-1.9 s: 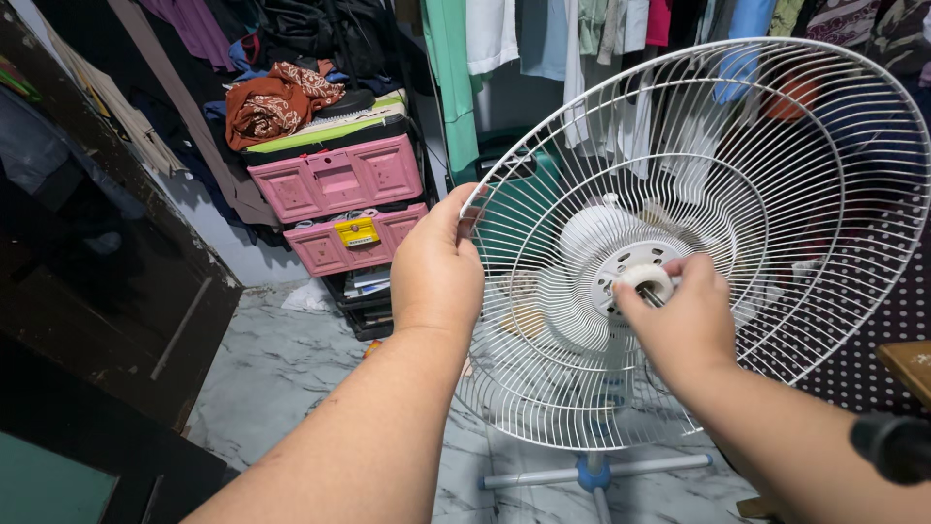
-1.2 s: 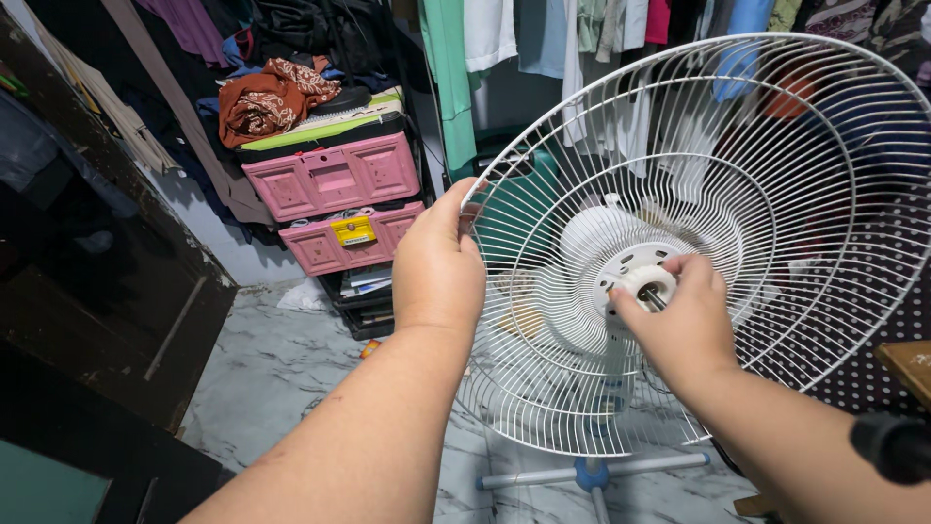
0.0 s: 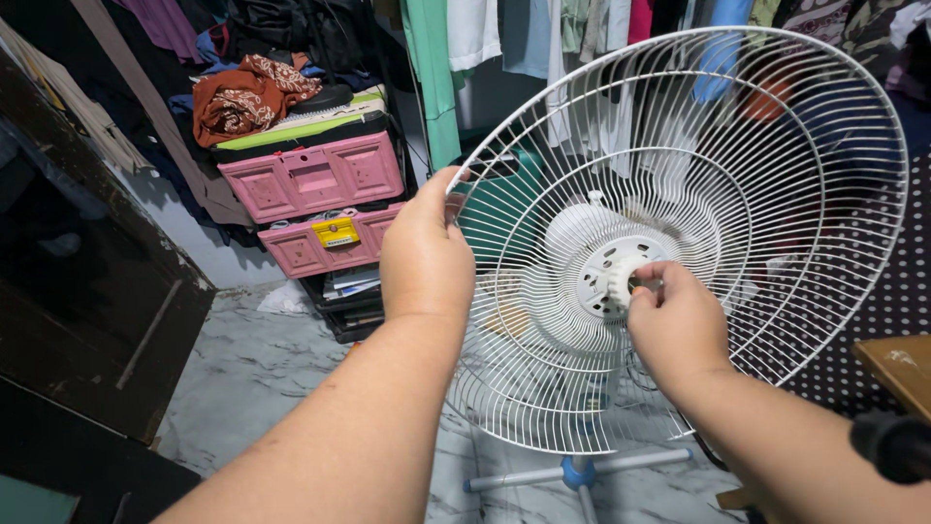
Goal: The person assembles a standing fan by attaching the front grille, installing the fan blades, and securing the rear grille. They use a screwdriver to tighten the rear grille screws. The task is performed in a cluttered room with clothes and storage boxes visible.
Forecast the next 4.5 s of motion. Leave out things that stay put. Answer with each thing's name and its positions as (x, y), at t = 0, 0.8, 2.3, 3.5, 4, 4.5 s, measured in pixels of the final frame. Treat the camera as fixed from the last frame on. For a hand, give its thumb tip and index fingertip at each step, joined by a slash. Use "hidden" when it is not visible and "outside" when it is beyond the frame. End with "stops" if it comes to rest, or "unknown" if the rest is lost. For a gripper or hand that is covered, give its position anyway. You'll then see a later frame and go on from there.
white wire rear fan grille: (659, 245) (630, 245) (640, 238) (635, 245) stops
left hand: (446, 225)/(457, 170) (598, 288)/(600, 309) (643, 286)/(641, 292) (641, 300)/(591, 298) (646, 297)/(597, 297) (647, 301)/(602, 297)
right hand: (639, 289)/(645, 274) (633, 294)/(649, 269) (656, 265)/(648, 283) (645, 266)/(635, 298) (646, 265)/(635, 284) (657, 287)/(651, 314)

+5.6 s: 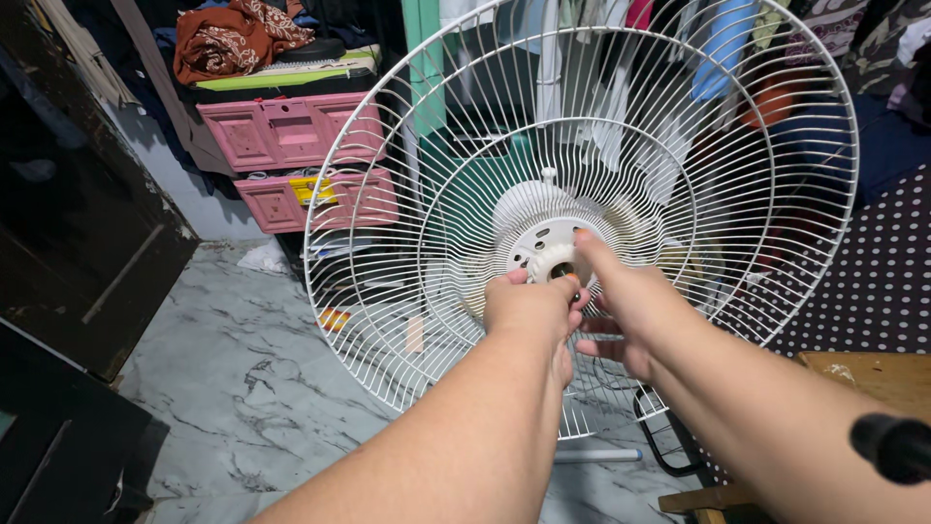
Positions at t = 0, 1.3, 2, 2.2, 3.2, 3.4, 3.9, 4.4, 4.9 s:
white wire rear fan grille: (572, 224) (572, 228) (581, 222) (573, 219) (561, 217) (557, 217) (549, 217) stops
left hand: (572, 282)/(527, 269) (575, 285)/(531, 273) (382, 186)/(365, 145) (368, 190)/(368, 154) (354, 200)/(362, 155) stops
right hand: (587, 246)/(581, 282) (580, 243)/(566, 288) (545, 259)/(595, 261) (541, 270)/(594, 262) (570, 245)/(559, 273) (539, 257)/(599, 257) (577, 245)/(565, 267) (551, 264)/(596, 266) (532, 271)/(588, 241)

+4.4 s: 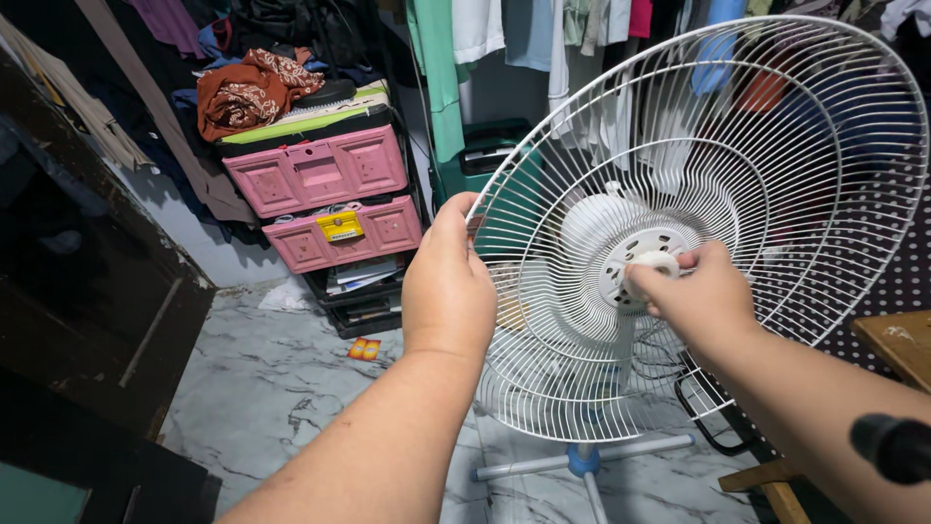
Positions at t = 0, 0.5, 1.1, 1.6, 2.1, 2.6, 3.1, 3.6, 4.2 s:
left hand: (465, 244)/(469, 197) (467, 245)/(471, 195) (467, 243)/(470, 194) (513, 251)/(473, 170) (516, 261)/(478, 169) (495, 262)/(481, 170) (494, 268)/(486, 172) (496, 268)/(491, 168) (498, 272)/(493, 167)
right hand: (638, 274)/(677, 269) (623, 284)/(673, 248) (611, 290)/(675, 248) (648, 251)/(644, 286) (636, 272)/(673, 283) (629, 291)/(679, 270) (643, 264)/(690, 276) (657, 244)/(642, 273) (653, 250)/(654, 276)

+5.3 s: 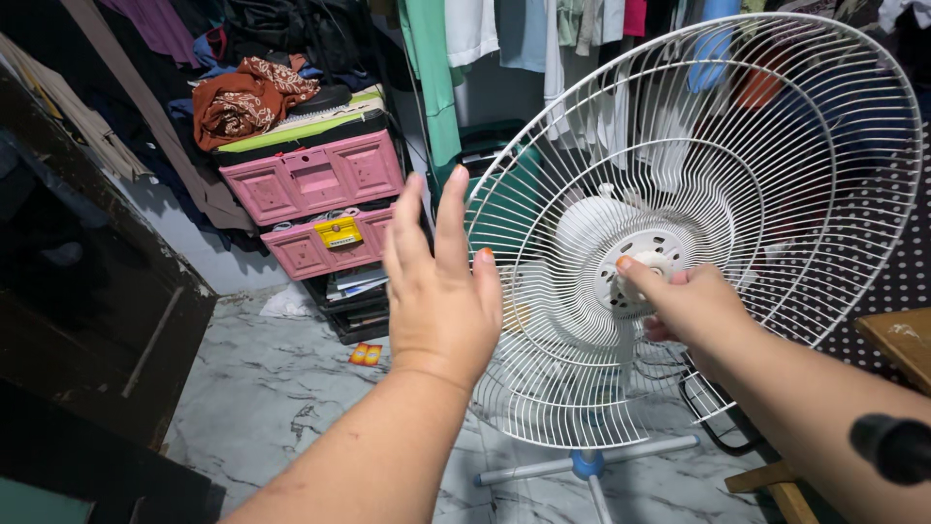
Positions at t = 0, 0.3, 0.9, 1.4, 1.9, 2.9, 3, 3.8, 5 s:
white plastic locking nut: (649, 272) (643, 277) (643, 277) (643, 277) (643, 277) (638, 267) (639, 273) (643, 268) (631, 281)
left hand: (484, 256)/(462, 170) (585, 299)/(606, 246) (669, 288)/(687, 297) (663, 306)/(677, 312) (598, 309)/(606, 319) (490, 318)/(424, 254) (496, 308)/(433, 240) (487, 261)/(468, 219) (468, 262)/(456, 225)
right hand: (631, 268)/(647, 297) (679, 284)/(670, 283) (672, 289)/(664, 288) (653, 305)/(674, 295) (671, 269)/(659, 295) (631, 258)/(668, 283) (633, 256)/(658, 281) (619, 279)/(672, 262) (635, 259)/(649, 288)

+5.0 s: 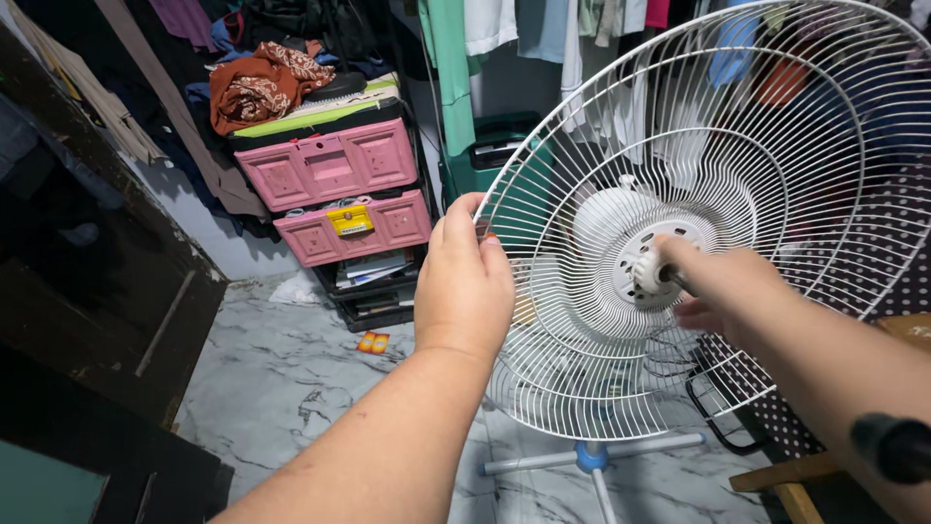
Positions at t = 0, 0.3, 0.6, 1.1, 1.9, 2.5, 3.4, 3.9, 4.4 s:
left hand: (490, 239)/(479, 200) (491, 238)/(479, 200) (493, 239)/(480, 198) (496, 245)/(478, 200) (497, 254)/(482, 200) (496, 258)/(481, 204) stops
right hand: (661, 246)/(674, 278) (640, 272)/(696, 255) (674, 241)/(663, 271) (638, 271)/(695, 265) (641, 276)/(693, 265) (656, 275)/(693, 305) (650, 266)/(706, 261) (656, 258)/(696, 262) (646, 270)/(699, 265)

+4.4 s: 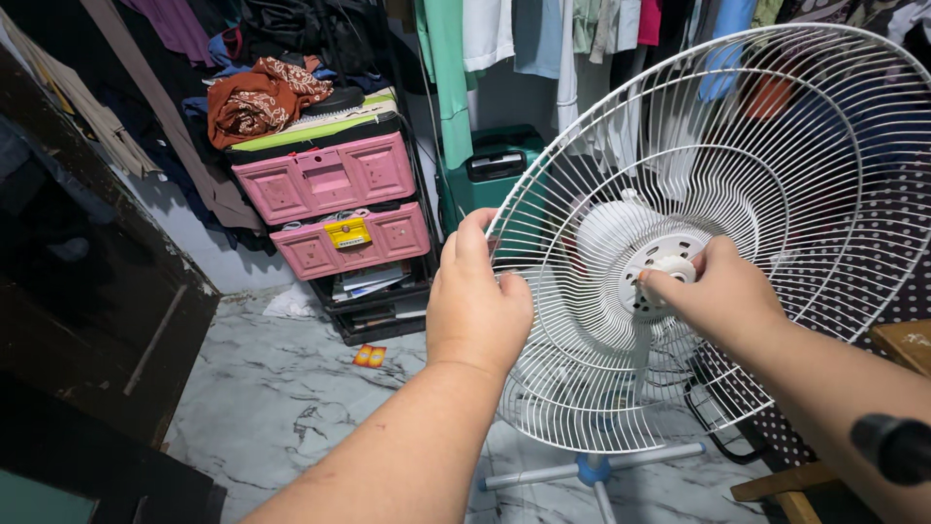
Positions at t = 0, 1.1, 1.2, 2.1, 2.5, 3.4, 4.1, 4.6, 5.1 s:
white plastic locking nut: (671, 275) (697, 314) stops
white wire rear fan grille: (698, 245) (722, 309) stops
left hand: (503, 274)/(490, 217) (593, 243)/(557, 140) (692, 239)/(705, 113) unknown
right hand: (645, 278)/(696, 273) (735, 285)/(769, 289) (794, 294)/(830, 298) unknown

